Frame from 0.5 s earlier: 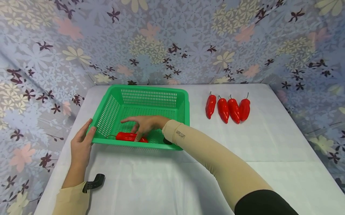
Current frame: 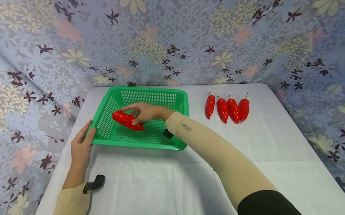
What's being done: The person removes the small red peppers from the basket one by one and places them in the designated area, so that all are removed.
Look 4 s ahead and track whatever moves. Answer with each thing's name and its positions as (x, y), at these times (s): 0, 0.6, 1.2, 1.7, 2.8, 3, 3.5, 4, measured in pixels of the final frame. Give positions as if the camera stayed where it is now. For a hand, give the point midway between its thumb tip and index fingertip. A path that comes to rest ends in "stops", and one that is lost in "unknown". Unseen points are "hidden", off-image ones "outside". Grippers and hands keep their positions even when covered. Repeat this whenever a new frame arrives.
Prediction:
small red pepper: (127, 121) (130, 109) (156, 92) (197, 82) (255, 90) (257, 99) (252, 116) (253, 116)
right hand: (131, 119) (134, 105) (161, 87) (202, 77) (261, 84) (263, 94) (259, 112) (263, 106)

